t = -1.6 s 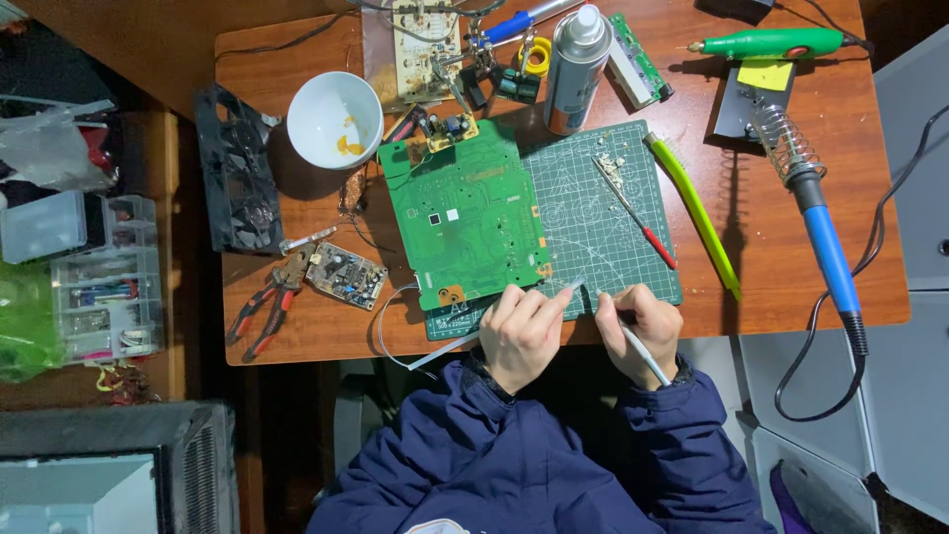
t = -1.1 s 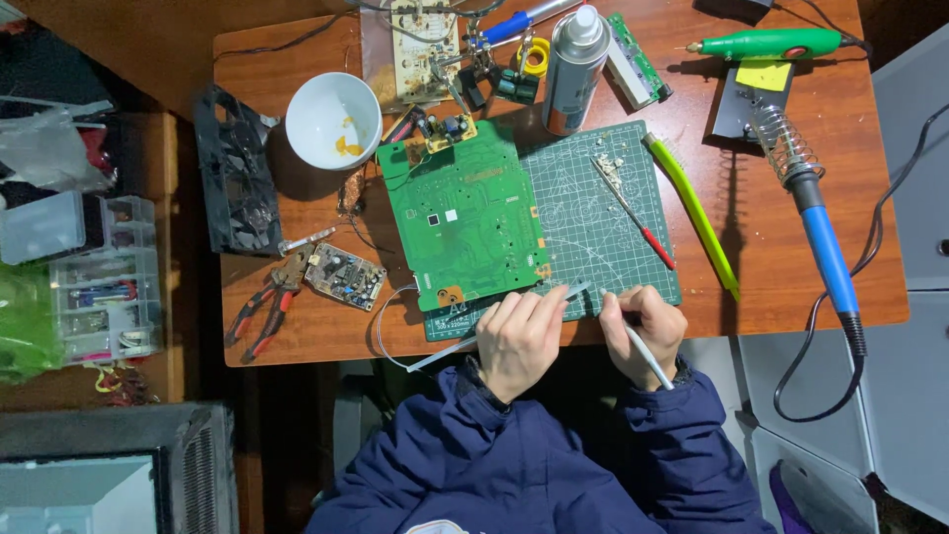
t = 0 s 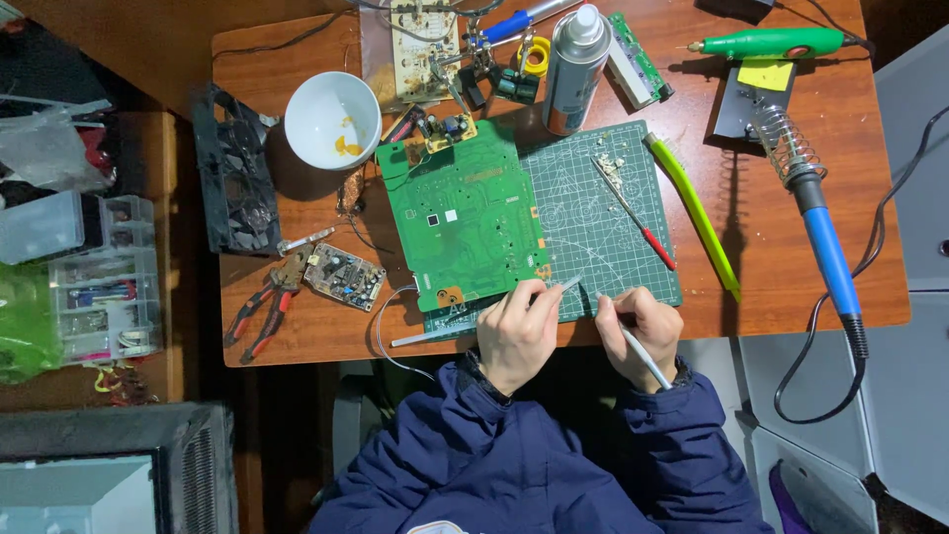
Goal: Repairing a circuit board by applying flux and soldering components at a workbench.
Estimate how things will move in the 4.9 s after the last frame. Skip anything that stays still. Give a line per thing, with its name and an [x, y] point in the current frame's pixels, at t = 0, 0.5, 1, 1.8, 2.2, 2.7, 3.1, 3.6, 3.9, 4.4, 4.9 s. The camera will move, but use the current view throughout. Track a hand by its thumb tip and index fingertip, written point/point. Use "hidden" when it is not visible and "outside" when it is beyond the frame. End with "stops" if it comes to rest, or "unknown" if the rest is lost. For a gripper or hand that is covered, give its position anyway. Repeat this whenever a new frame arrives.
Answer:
silver craft knife: [629, 338] [633, 339] [630, 339] [631, 338] [631, 338] [625, 336] [625, 336] [626, 330] [625, 314] [620, 314] [617, 307]
right hand: [605, 297]/[617, 318] [613, 296]/[621, 315] [604, 299]/[616, 317] [606, 298]/[618, 317] [606, 301]/[619, 319] [599, 299]/[611, 317] [600, 299]/[613, 321] [606, 290]/[616, 311] [612, 276]/[618, 288] stops

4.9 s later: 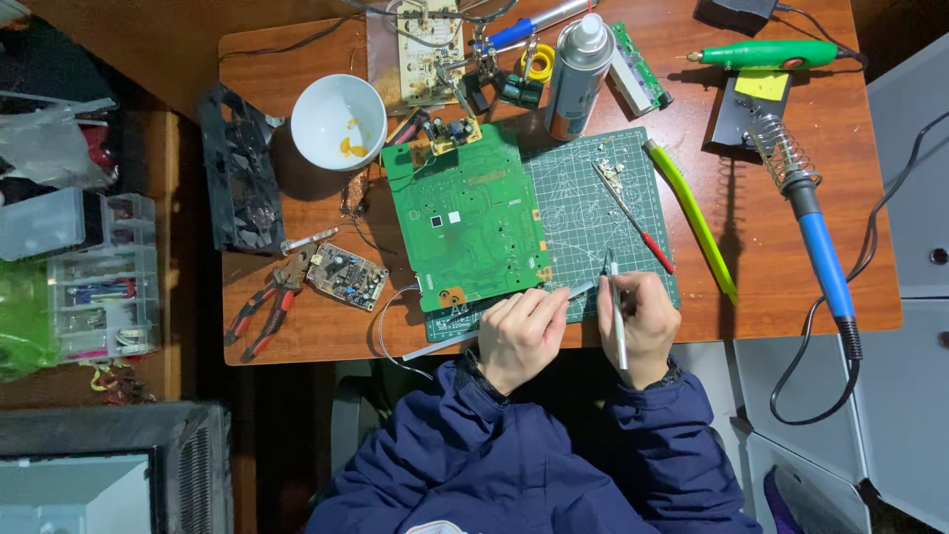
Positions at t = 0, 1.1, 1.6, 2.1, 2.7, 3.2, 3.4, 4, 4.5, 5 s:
silver craft knife: [617, 310] [628, 333] [626, 339] [613, 338] [609, 338] [608, 337] [609, 338] [610, 338] [604, 333] [603, 327]
right hand: [608, 276]/[615, 284] [611, 292]/[617, 309] [605, 297]/[613, 316] [591, 300]/[604, 315] [587, 300]/[600, 316] [589, 298]/[600, 320] [590, 299]/[603, 321] [589, 301]/[602, 320] [586, 298]/[601, 321] [585, 290]/[600, 312]

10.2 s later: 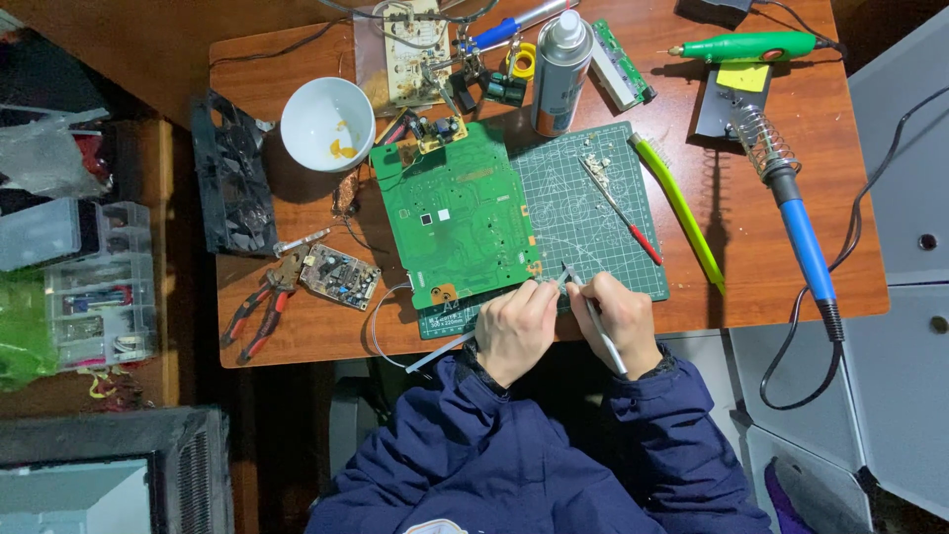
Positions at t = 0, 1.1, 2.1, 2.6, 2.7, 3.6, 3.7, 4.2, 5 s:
silver craft knife: [595, 319] [607, 329] stops
right hand: [573, 288]/[589, 305] [587, 288]/[602, 316] stops

